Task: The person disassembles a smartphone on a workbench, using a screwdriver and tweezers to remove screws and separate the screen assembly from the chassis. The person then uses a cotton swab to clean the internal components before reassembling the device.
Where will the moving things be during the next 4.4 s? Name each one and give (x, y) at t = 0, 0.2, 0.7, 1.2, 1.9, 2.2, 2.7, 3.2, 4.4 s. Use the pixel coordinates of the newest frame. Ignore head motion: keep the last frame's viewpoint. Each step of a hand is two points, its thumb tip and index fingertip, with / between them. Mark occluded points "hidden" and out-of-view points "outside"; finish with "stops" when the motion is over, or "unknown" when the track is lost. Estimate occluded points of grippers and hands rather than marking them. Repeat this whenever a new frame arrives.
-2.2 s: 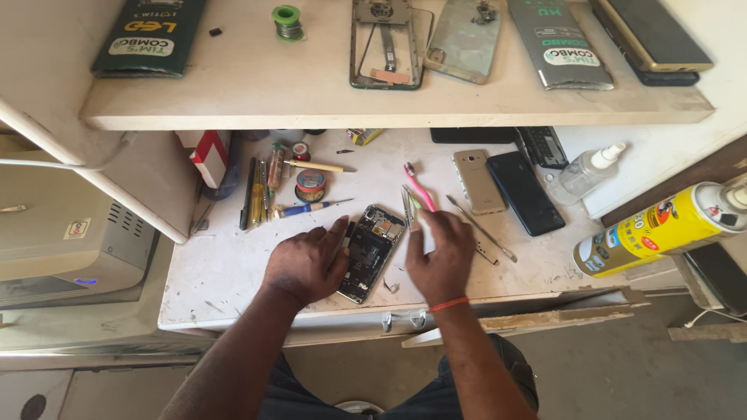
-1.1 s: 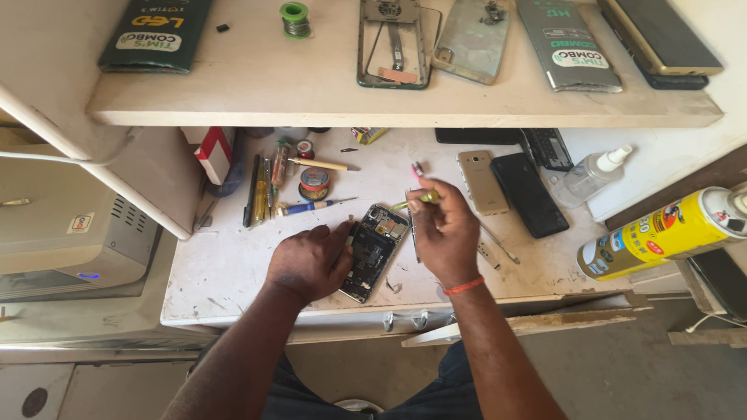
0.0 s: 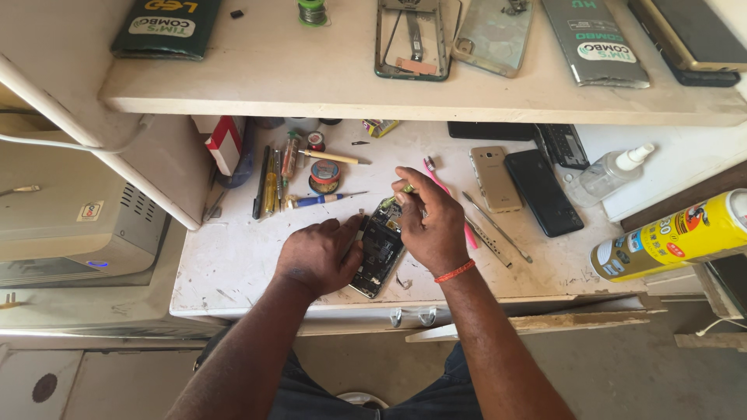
green precision screwdriver: (397, 197) (398, 196) (404, 188) (403, 187) (391, 182) (390, 184) (391, 181) (391, 173) (395, 180)
right hand: (401, 195)/(400, 169) (399, 196)/(396, 172) (414, 187)/(409, 164) (410, 185)/(407, 160) (384, 183)/(381, 159) (392, 184)/(378, 161) (393, 177)/(375, 150) (390, 175)/(381, 138) (398, 171)/(388, 137)

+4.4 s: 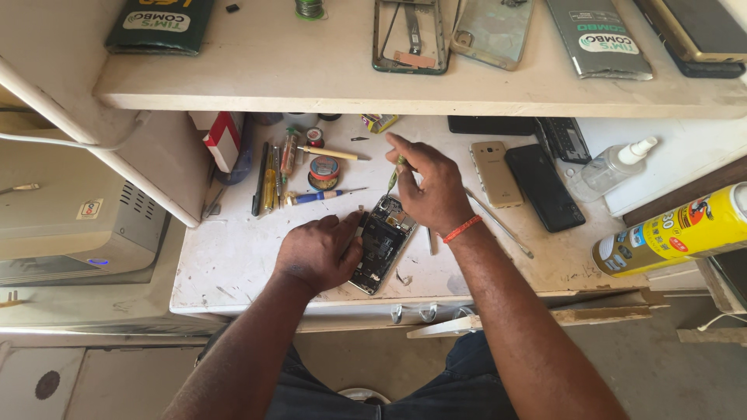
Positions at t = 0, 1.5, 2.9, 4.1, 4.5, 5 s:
green precision screwdriver: (394, 176) (402, 176) (405, 226) (394, 229) (398, 231) (439, 223)
right hand: (398, 166)/(388, 133) (399, 176)/(403, 137) (419, 235)/(411, 219) (403, 248)/(400, 222) (407, 242)/(405, 222) (446, 224)/(445, 208)

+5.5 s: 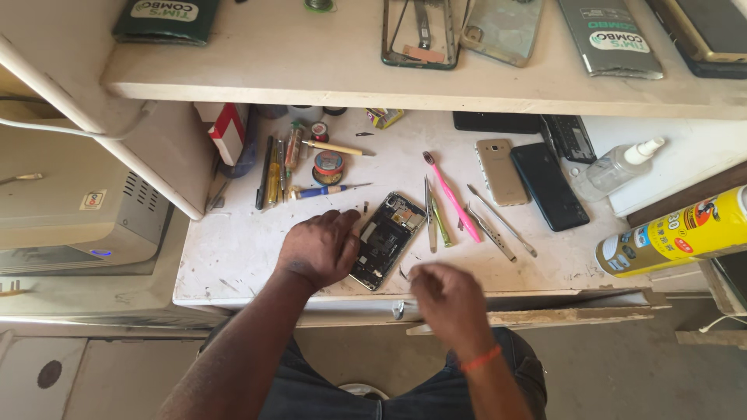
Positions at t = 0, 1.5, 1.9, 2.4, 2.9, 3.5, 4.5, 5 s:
opened smartphone with exposed internals: (386, 240) (409, 250) (416, 208) (400, 218) (407, 203) (407, 194) (402, 192) (409, 195)
left hand: (353, 237)/(355, 214) (372, 275)/(360, 248) (361, 246)/(354, 228) (360, 239)/(357, 190) (358, 237)/(353, 190) (358, 238)/(353, 191) (356, 238)/(351, 193) (355, 238)/(353, 197)
right hand: (416, 277)/(412, 277) (420, 291)/(425, 290) (429, 232)/(440, 214) (412, 245)/(416, 230) (429, 223)/(421, 213) (425, 216)/(421, 209) (428, 218)/(421, 213) (430, 218)/(433, 206)

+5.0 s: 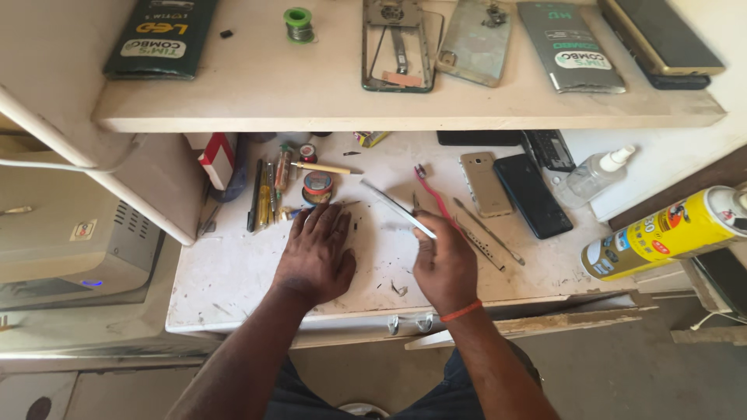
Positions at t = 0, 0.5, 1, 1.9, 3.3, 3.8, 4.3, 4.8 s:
opened smartphone with exposed internals: (398, 210) (400, 247) (396, 249) (391, 269) (397, 270) stops
thin metal pry tool: (489, 231) (489, 231) (489, 231) (489, 231) (464, 232) (434, 244) (425, 235) (418, 228)
left hand: (348, 254)/(343, 214) (348, 253)/(341, 211) (349, 251)/(345, 222) (342, 255)/(338, 237) (352, 256)/(342, 232) (361, 264)/(347, 234) (367, 274)/(351, 230) (370, 274)/(358, 233)
right hand: (420, 231)/(422, 219) (437, 255)/(435, 249) (433, 257)/(433, 249) (424, 250)/(427, 253) (468, 242)/(470, 209) (438, 235)/(417, 239) (427, 223)/(413, 234) (415, 213)/(412, 232)

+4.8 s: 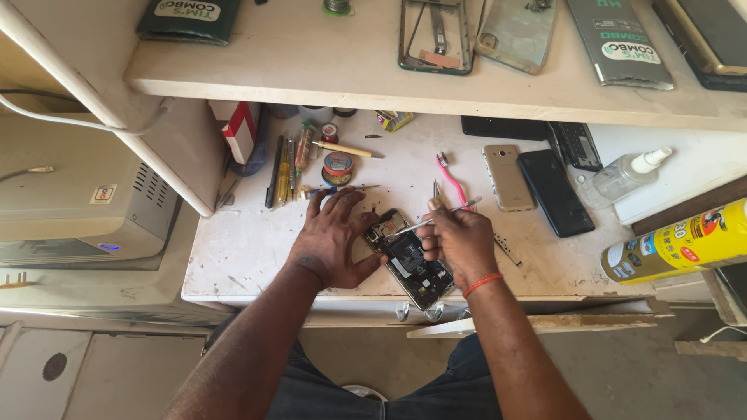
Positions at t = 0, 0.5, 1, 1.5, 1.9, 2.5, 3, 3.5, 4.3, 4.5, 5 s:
thin metal pry tool: (433, 218) (423, 211) (424, 209) (432, 232) (432, 224) (433, 222) (424, 214) (414, 208) (440, 230) stops
left hand: (382, 260)/(372, 219) (380, 261)/(372, 218) (382, 260)/(372, 220) (382, 259)/(372, 220) (378, 261)/(370, 220) (380, 255)/(373, 218) (374, 253)/(373, 219) (372, 247)/(372, 218) (367, 237)/(373, 219) stops
right hand: (432, 202)/(426, 222) (415, 191)/(420, 221) (419, 189)/(417, 214) (424, 220)/(419, 238) (418, 212)/(417, 241) (423, 208)/(421, 231) (413, 206)/(419, 235) (399, 198)/(421, 223) (429, 215)/(420, 239) stops

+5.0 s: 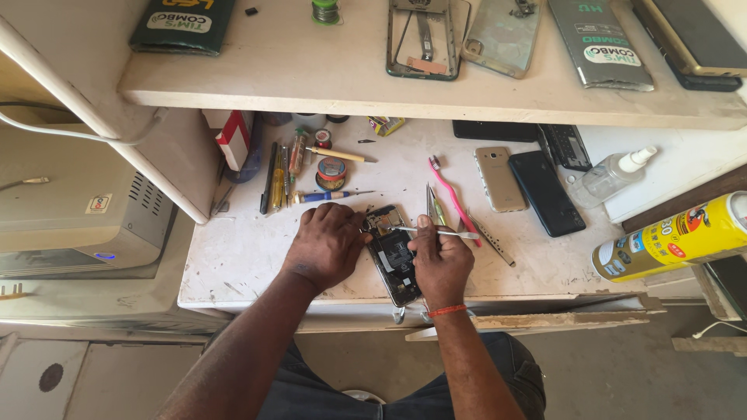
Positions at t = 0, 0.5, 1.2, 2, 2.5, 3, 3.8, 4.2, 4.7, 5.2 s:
green precision screwdriver: (439, 213) (439, 213) (439, 213) (439, 213) (439, 213) (439, 213) (439, 213) (439, 213) (438, 215) (421, 184)
thin metal pry tool: (433, 231) (429, 222) (407, 199) (406, 226) (409, 257) (402, 261) (475, 221) (446, 201) stops
right hand: (421, 219)/(413, 241) (413, 208)/(422, 234) (402, 184)/(418, 207) (384, 213)/(398, 221) (392, 251)/(399, 241) (387, 253)/(395, 242) (495, 194)/(492, 185) (459, 224)/(461, 188) (447, 229)/(454, 229) (424, 190)/(429, 181)

